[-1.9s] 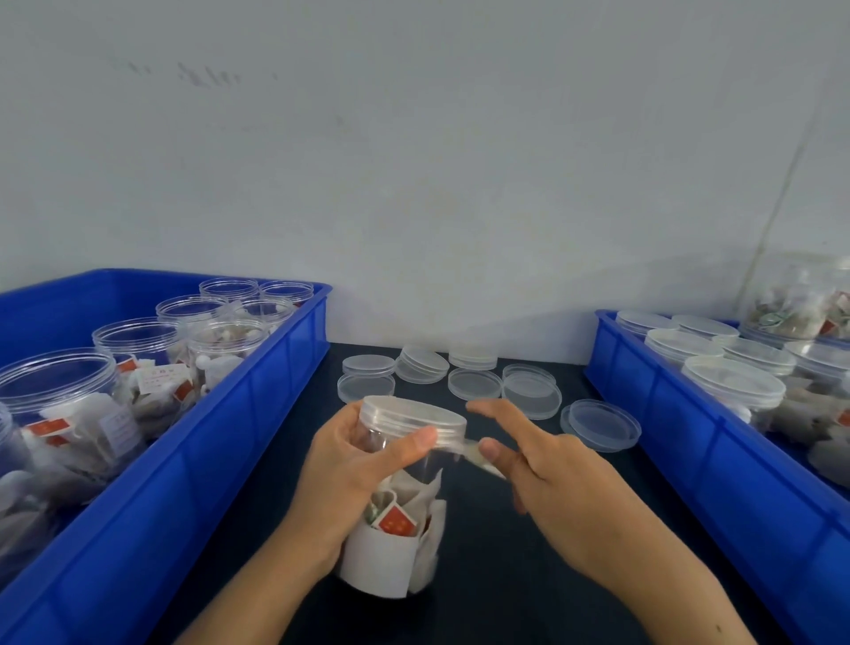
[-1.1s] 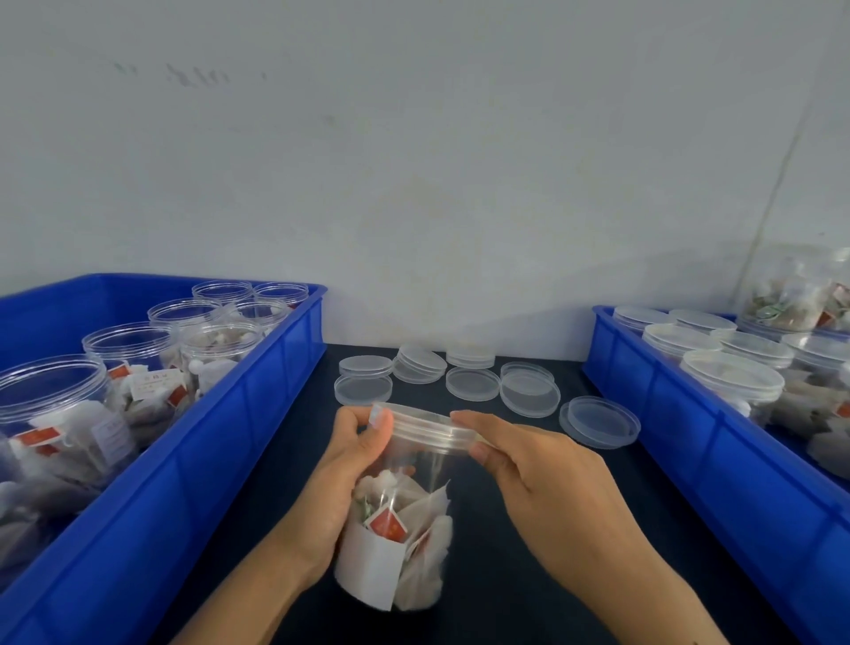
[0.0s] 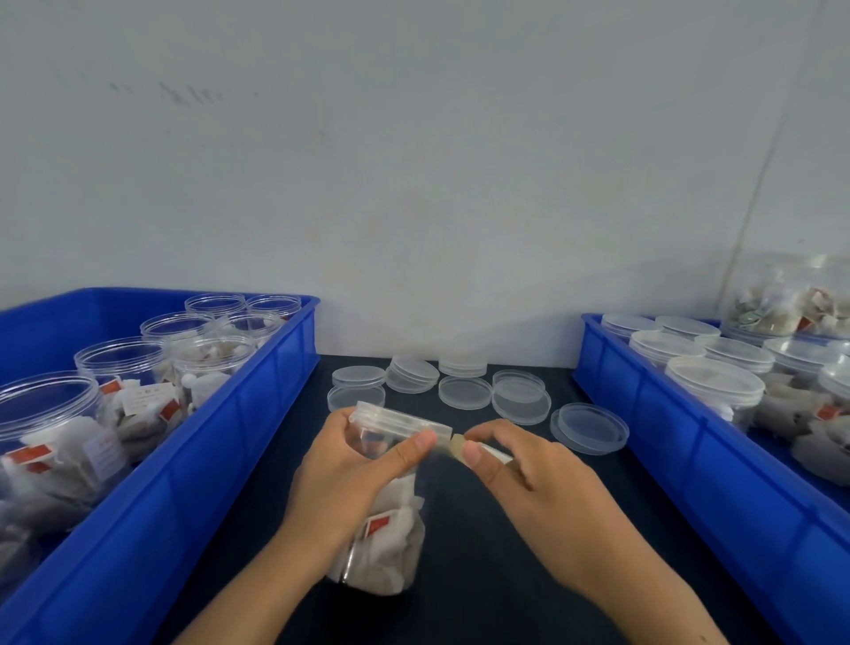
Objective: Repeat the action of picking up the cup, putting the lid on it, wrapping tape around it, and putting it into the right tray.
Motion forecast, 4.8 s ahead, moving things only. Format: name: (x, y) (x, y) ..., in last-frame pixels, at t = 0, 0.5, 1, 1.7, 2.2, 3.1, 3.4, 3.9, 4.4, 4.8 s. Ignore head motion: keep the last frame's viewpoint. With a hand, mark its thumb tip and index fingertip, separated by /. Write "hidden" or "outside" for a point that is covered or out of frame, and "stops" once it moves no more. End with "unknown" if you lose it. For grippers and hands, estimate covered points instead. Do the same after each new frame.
lidded clear jar of tea bags: (388, 501) (410, 499) (407, 495) (390, 494) (390, 499) (389, 494) (372, 489) (381, 495) stops
roll of clear tape: (483, 452) (500, 438) (476, 443) (485, 446) (482, 444) (458, 451) (450, 462) (473, 444) (465, 444) (457, 451)
left hand: (434, 430)/(391, 414) (442, 443)/(435, 430) (422, 415)/(400, 397) (432, 445)/(409, 409) (431, 474)/(415, 413) (443, 467)/(388, 395) (419, 440)/(370, 391) (412, 469)/(395, 401) (400, 424)/(396, 380) (440, 453)/(389, 395)
right hand: (462, 441)/(455, 436) (490, 431)/(469, 383) (465, 436)/(454, 382) (470, 448)/(454, 406) (465, 446)/(442, 386) (446, 449)/(437, 391) (436, 453)/(435, 408) (461, 437)/(447, 383) (457, 441)/(445, 389) (437, 453)/(430, 392)

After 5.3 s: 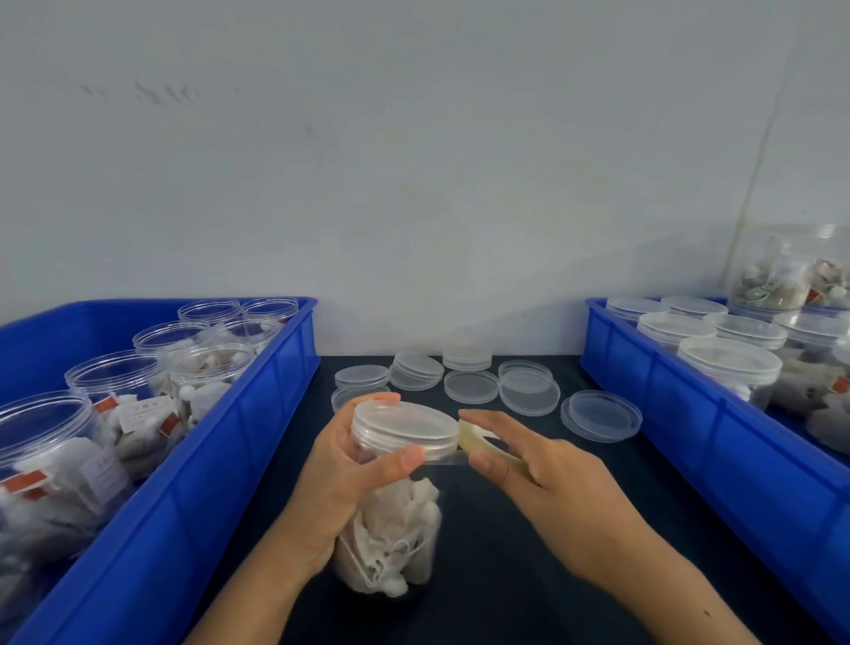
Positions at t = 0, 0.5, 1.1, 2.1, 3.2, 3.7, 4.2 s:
lidded clear jar of tea bags: (394, 500) (405, 499) (393, 496) (411, 496) (408, 495) (407, 495) (411, 485)
roll of clear tape: (491, 447) (491, 457) (480, 468) (494, 459) (479, 447) (477, 457) (492, 482)
left hand: (431, 483)/(408, 400) (433, 432)/(412, 411) (440, 466)/(389, 395) (425, 439)/(409, 391) (463, 483)/(404, 393) (479, 486)/(407, 394) (494, 508)/(419, 391)
right hand: (469, 445)/(454, 393) (468, 448)/(455, 395) (461, 458)/(454, 420) (473, 447)/(463, 389) (463, 445)/(459, 418) (464, 461)/(453, 417) (470, 481)/(476, 520)

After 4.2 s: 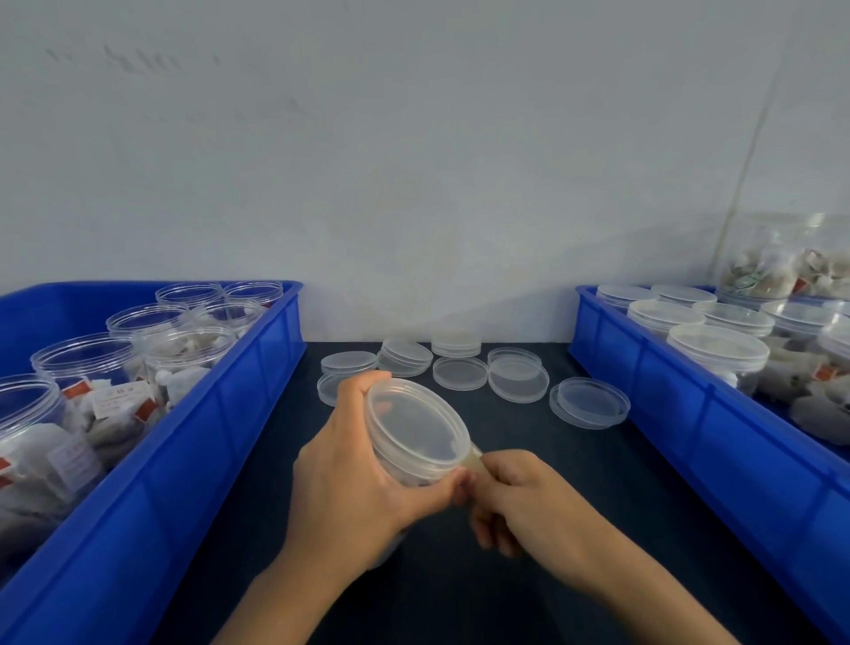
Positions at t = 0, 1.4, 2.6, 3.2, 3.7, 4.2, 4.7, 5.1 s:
lidded clear jar of tea bags: (396, 472) (395, 456) (387, 451) (422, 483) (446, 480) (623, 433) outside outside
roll of clear tape: (479, 468) (487, 444) (482, 457) (481, 467) (480, 476) stops
left hand: (481, 495)/(405, 375) (480, 494)/(415, 375) (459, 461)/(369, 357) (474, 475)/(408, 381) (483, 435)/(426, 362) (630, 362)/(535, 306) (838, 269)/(815, 239) outside/(791, 351)
right hand: (457, 468)/(463, 507) (469, 464)/(484, 495) (439, 469)/(450, 462) (441, 429)/(435, 378) (494, 386)/(460, 355) (522, 420)/(595, 289) (792, 295)/outside (813, 426)/outside

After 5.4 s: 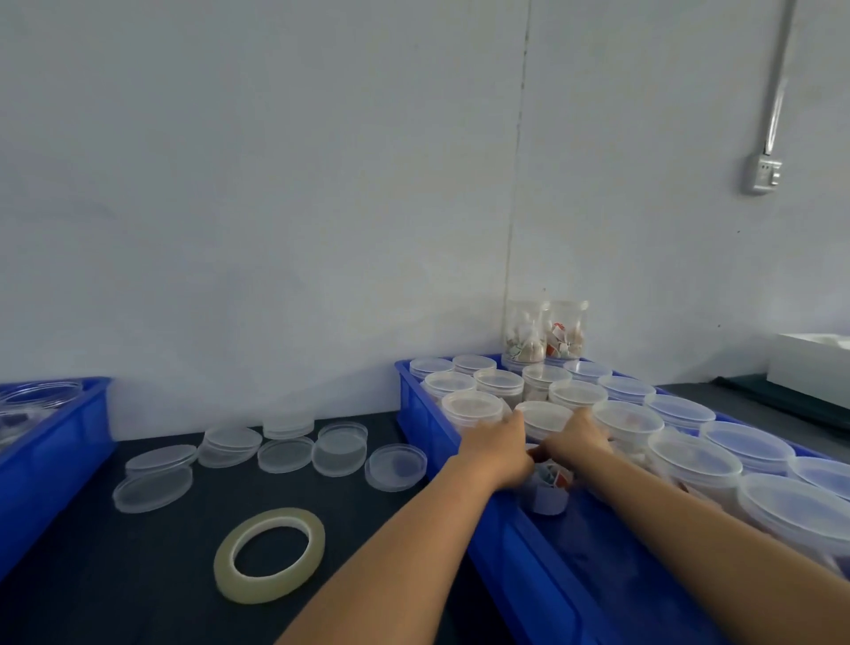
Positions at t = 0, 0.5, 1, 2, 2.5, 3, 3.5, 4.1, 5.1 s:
lidded clear jar of tea bags: (545, 459) (528, 435) (470, 432) hidden hidden hidden hidden hidden hidden
clear jar of tea bags: hidden hidden outside outside outside outside (155, 524) (158, 516) (163, 522)
clear plastic lid: (340, 451) (340, 451) (340, 451) (340, 451) (340, 451) (340, 451) (340, 451) (328, 444) (307, 498)
left hand: (533, 451)/(519, 422) (525, 444)/(515, 423) (377, 436)/(382, 428) outside outside (78, 509)/outside (185, 599)/(137, 526) (183, 578)/(130, 511) (174, 570)/(109, 509)
right hand: (528, 454)/(578, 417) (539, 426)/(543, 427) (415, 427)/(398, 425) outside outside (89, 463)/(44, 467) (186, 528)/(173, 521) (305, 455)/(315, 431) (282, 488)/(314, 473)

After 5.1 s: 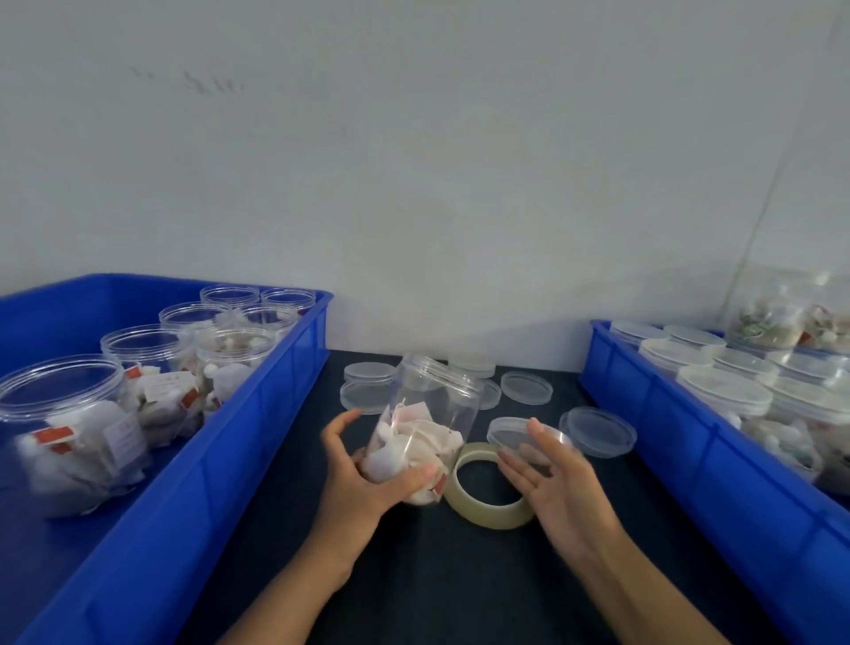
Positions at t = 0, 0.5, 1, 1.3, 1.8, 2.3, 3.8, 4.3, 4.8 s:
clear jar of tea bags: (421, 431) (467, 469) (440, 463) (438, 462) (445, 470) (454, 467) (457, 467) (467, 454) (382, 440)
clear plastic lid: (526, 442) (528, 428) (505, 432) (501, 435) (506, 454) (520, 464) (519, 441) (530, 422) (374, 385)
left hand: (443, 478)/(376, 407) (460, 517)/(426, 441) (422, 461)/(423, 437) (407, 445)/(435, 440) (415, 441)/(439, 455) (446, 480)/(419, 396) (439, 465)/(436, 443) (480, 540)/(428, 402) (431, 480)/(360, 430)
right hand: (524, 427)/(534, 418) (538, 423)/(504, 405) (497, 446)/(483, 400) (492, 470)/(488, 401) (498, 487)/(493, 406) (498, 426)/(476, 421) (504, 428)/(493, 394) (530, 424)/(517, 377) (467, 503)/(462, 469)

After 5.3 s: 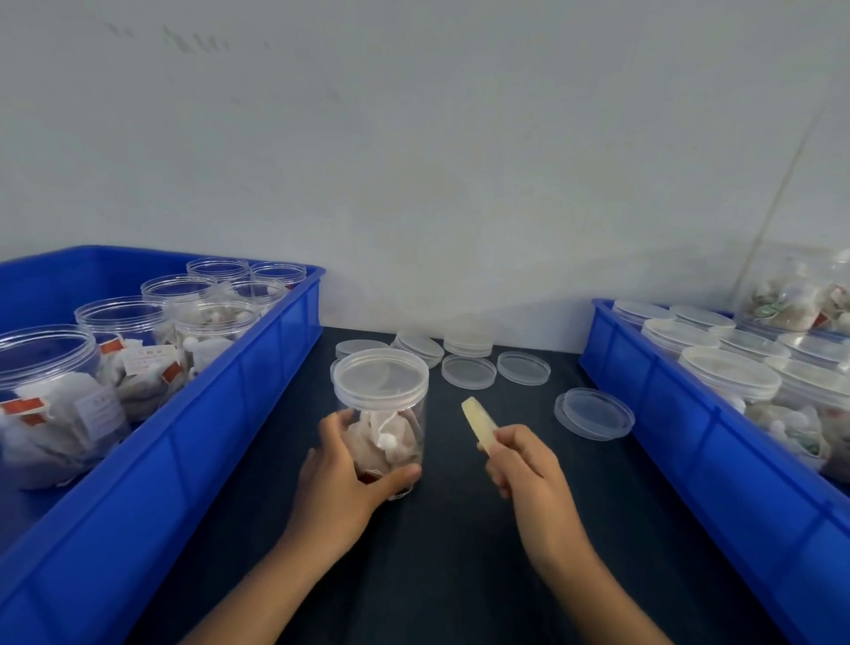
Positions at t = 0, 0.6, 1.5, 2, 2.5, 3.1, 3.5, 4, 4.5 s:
roll of clear tape: (483, 428) (459, 439) (471, 454) (474, 457) (467, 458) (444, 467) (472, 462) (483, 446) (486, 428)
left hand: (420, 471)/(357, 410) (448, 467)/(451, 443) (440, 475)/(439, 461) (434, 479)/(442, 468) (429, 464)/(430, 468) (401, 460)/(411, 461) (424, 451)/(424, 455) (416, 439)/(407, 425) (423, 444)/(354, 361)
right hand: (488, 441)/(478, 457) (441, 464)/(429, 475) (422, 487)/(432, 484) (428, 491)/(432, 489) (418, 485)/(435, 494) (428, 482)/(466, 515) (442, 474)/(469, 449) (448, 455)/(446, 491) (467, 433)/(489, 470)

